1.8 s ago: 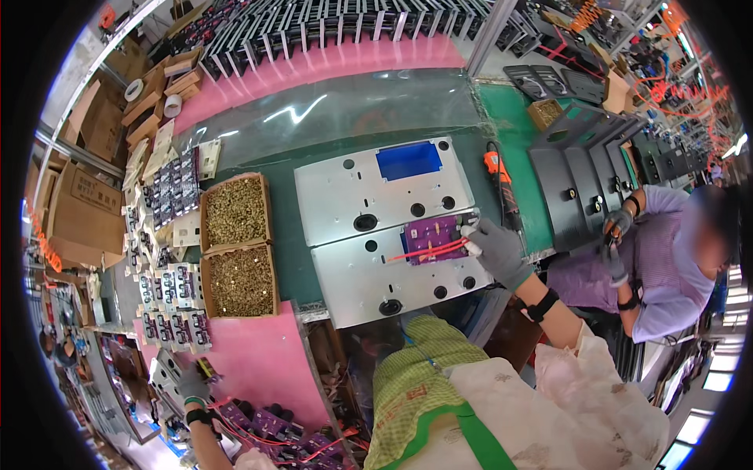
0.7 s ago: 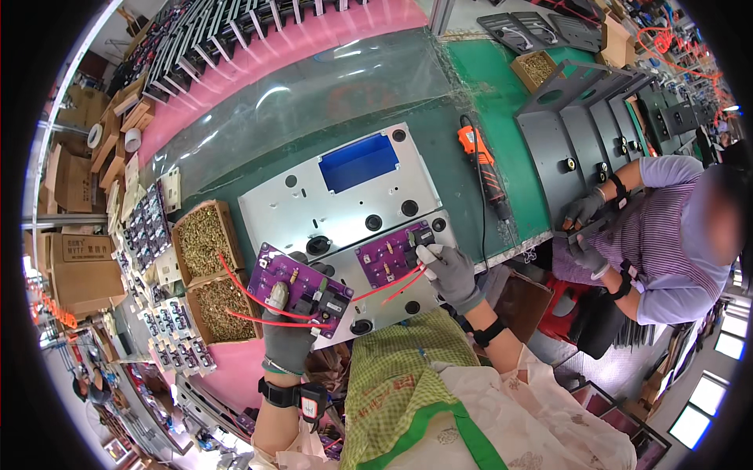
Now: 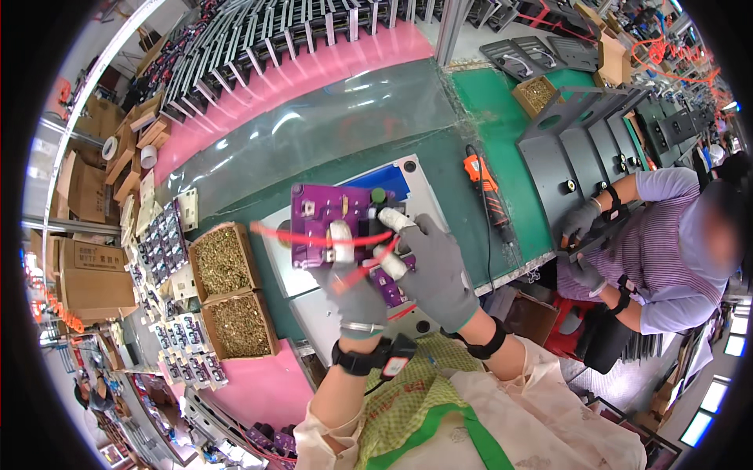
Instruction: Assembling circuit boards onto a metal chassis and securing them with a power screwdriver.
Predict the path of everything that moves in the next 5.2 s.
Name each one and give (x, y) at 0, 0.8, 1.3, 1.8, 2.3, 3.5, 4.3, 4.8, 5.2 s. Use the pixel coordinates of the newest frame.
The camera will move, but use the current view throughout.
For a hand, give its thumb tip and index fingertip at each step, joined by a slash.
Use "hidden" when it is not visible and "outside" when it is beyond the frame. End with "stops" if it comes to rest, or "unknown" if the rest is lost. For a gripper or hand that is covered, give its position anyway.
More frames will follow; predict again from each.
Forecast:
purple circuit board with red wires: (341, 223) (378, 168) (367, 181) (371, 188) (380, 184) stops
orange and black power screwdriver: (486, 193) (486, 193) (486, 193) (486, 193) (486, 193) (486, 193) (545, 151) (532, 128) (484, 129)
handful of small brass screws: hidden hidden hidden hidden hidden (213, 268) (385, 232) (414, 221) (401, 221)
left hand: (341, 231)/(329, 218) (274, 244)/(258, 242) (287, 245)/(287, 239) (289, 229)/(271, 217) (361, 226)/(347, 204) (205, 261)/(207, 254) (381, 226)/(394, 229) (405, 205)/(424, 221) (389, 208)/(411, 227)
right hand: (377, 254)/(386, 210) (404, 148)/(409, 153) (395, 165)/(397, 167) (398, 187)/(396, 185) (409, 192)/(414, 161) (511, 257)/(518, 243) (537, 186)/(561, 167) (579, 203)/(559, 170) (550, 176)/(513, 177)

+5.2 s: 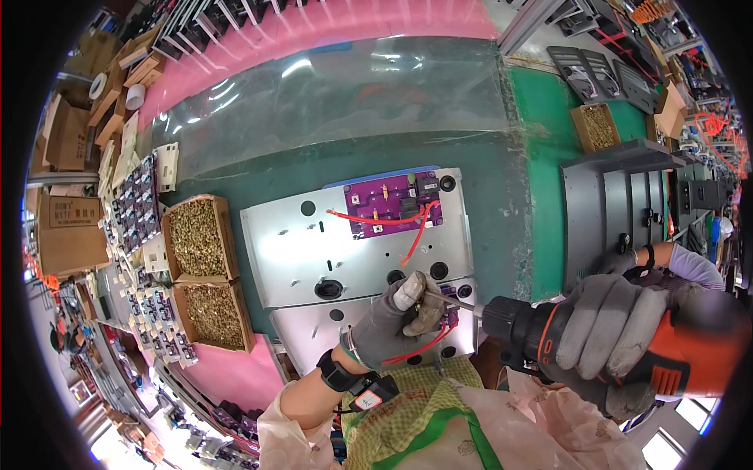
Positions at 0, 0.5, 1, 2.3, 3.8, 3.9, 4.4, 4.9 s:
orange and black power screwdriver: (618, 338) (574, 324) (550, 236) (408, 182) (386, 108) (377, 109) (394, 134) (177, 374)
handful of small brass screws: (422, 295) (418, 291) (360, 242) (342, 234) (335, 255) (333, 255) (329, 260) (325, 264)
left hand: (411, 277)/(433, 302) (408, 273)/(428, 291) (351, 237)/(366, 225) (329, 224)/(342, 213) (327, 252)/(338, 242) (328, 251)/(336, 242) (317, 251)/(330, 242) (306, 256)/(333, 257)
right hand: (630, 393)/(598, 380) (617, 351)/(568, 352) (515, 250)/(568, 165) (402, 182)/(405, 131) (341, 135)/(341, 125) (330, 141)/(330, 132) (290, 173)/(284, 106) (384, 465)/(254, 302)

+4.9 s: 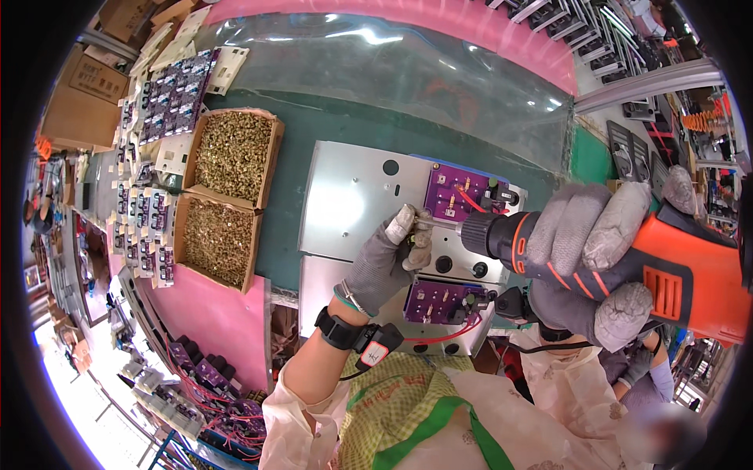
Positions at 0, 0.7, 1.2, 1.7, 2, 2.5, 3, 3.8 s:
orange and black power screwdriver: (618, 261) (550, 216) (595, 265) (628, 344) (634, 344) (664, 308) (631, 205) (621, 172)
handful of small brass screws: (414, 226) hidden hidden (450, 254) (453, 252) (438, 252) (426, 251) hidden
left hand: (401, 211)/(423, 222) (385, 250)/(397, 254) (394, 242)/(408, 242) (444, 232)/(454, 259) (451, 227)/(459, 256) (431, 234)/(445, 235) (423, 242)/(427, 246) (439, 251)/(441, 250)
right hand: (621, 357)/(642, 221) (467, 218)/(508, 147) (521, 244)/(556, 168) (627, 393)/(634, 348) (638, 382)/(633, 356) (672, 367)/(676, 318) (603, 181)/(619, 167) (572, 160)/(601, 141)

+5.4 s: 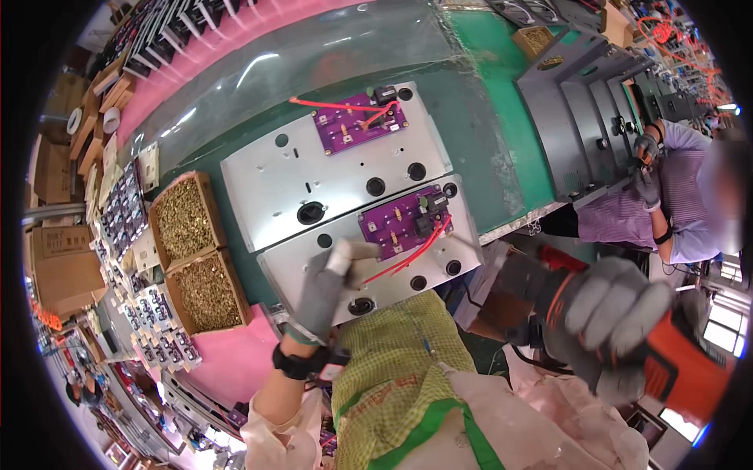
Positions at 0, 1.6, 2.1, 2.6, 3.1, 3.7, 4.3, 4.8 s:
orange and black power screwdriver: (618, 329) (555, 216) (547, 310) (439, 231) (462, 299) (453, 320) (417, 250) (428, 294)
left hand: (361, 244)/(378, 249) (387, 263)/(357, 204) (334, 255)/(346, 234) (330, 265)/(348, 247) (333, 238)/(356, 229) (330, 237)/(357, 249) (340, 242)/(351, 222) (326, 260)/(341, 255)
right hand: (606, 387)/(639, 318) (494, 198)/(536, 150) (563, 383)/(571, 315) (373, 233)/(428, 152) (474, 347)/(470, 275) (456, 388)/(471, 290) (376, 270)/(411, 155) (404, 320)/(398, 232)

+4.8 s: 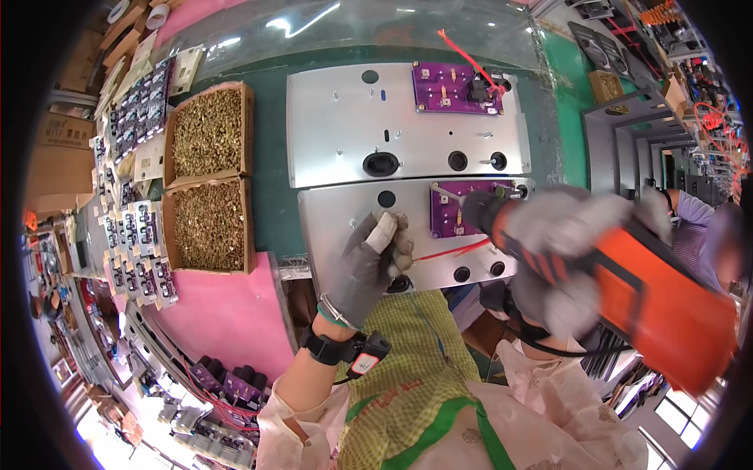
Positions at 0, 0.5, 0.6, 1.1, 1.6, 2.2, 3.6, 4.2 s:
orange and black power screwdriver: (606, 273) (617, 353) (614, 353) (598, 345) (563, 323) (615, 376) (626, 314) (619, 289)
left hand: (390, 220)/(406, 219) (407, 231)/(426, 253) (409, 231)/(427, 260) (398, 234)/(423, 253) (373, 249)/(387, 246) (401, 248)/(419, 253) (444, 256)/(446, 251) (443, 252)/(445, 249)
right hand: (554, 301)/(594, 205) (600, 396)/(636, 343) (585, 394)/(610, 355) (597, 382)/(613, 337) (492, 336)/(549, 263) (553, 387)/(581, 340) (585, 294)/(632, 266) (591, 267)/(618, 240)

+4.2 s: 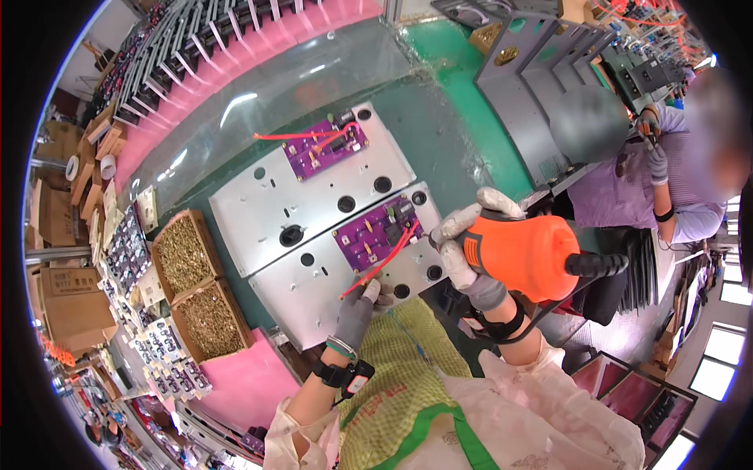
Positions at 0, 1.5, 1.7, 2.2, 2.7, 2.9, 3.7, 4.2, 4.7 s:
orange and black power screwdriver: (508, 253) (457, 162) stops
left hand: (374, 280)/(381, 275) (324, 332)/(325, 325) (311, 360)/(312, 350) (323, 457)/(321, 448) (312, 460)/(311, 452) (228, 407)/(233, 398) (165, 214)/(164, 218) (166, 204)/(165, 207) (156, 208)/(155, 210)
right hand: (464, 247)/(487, 204) (420, 98)/(425, 74) (306, 133)/(301, 101) (271, 418)/(254, 413) outside (345, 407)/(332, 394) (425, 293)/(414, 263) (396, 318)/(383, 289) (391, 337)/(375, 308)

